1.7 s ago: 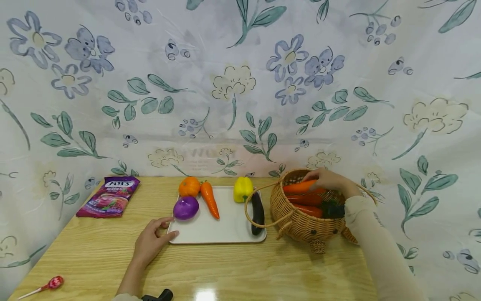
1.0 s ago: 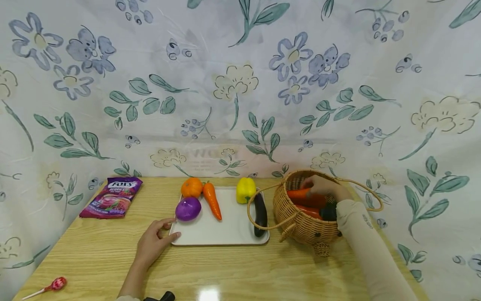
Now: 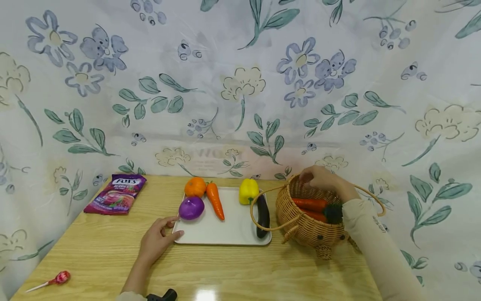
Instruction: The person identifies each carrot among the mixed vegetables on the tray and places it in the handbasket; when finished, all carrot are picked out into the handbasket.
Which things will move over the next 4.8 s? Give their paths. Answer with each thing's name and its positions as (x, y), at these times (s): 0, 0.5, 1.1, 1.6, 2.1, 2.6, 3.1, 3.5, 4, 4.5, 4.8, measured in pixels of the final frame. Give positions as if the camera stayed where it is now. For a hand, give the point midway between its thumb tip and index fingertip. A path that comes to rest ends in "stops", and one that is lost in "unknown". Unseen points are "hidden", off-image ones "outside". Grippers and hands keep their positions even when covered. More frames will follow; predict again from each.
orange carrot: (215, 200) (215, 200) (215, 200) (215, 200) (215, 202) (213, 213) (212, 218) (213, 217) (216, 211) (219, 204) (228, 201)
right hand: (295, 185) (239, 188) (214, 194) (207, 194) (208, 196) (215, 202) (217, 214) (217, 214) (217, 209) (223, 203) (232, 199)

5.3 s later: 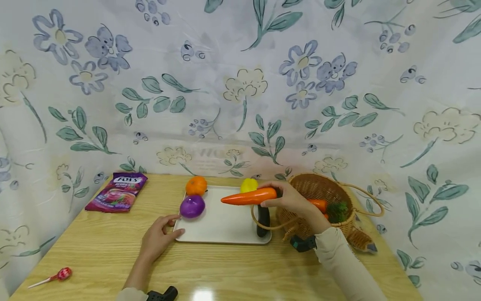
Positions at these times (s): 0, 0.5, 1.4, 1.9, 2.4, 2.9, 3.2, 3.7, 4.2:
orange carrot: (251, 197) (273, 193) (313, 192) (324, 194) (324, 197) (318, 198) (315, 198) (313, 199) (312, 203)
right hand: (254, 196) (276, 193) (317, 192) (328, 195) (326, 197) (317, 197) (313, 196) (310, 197) (312, 201)

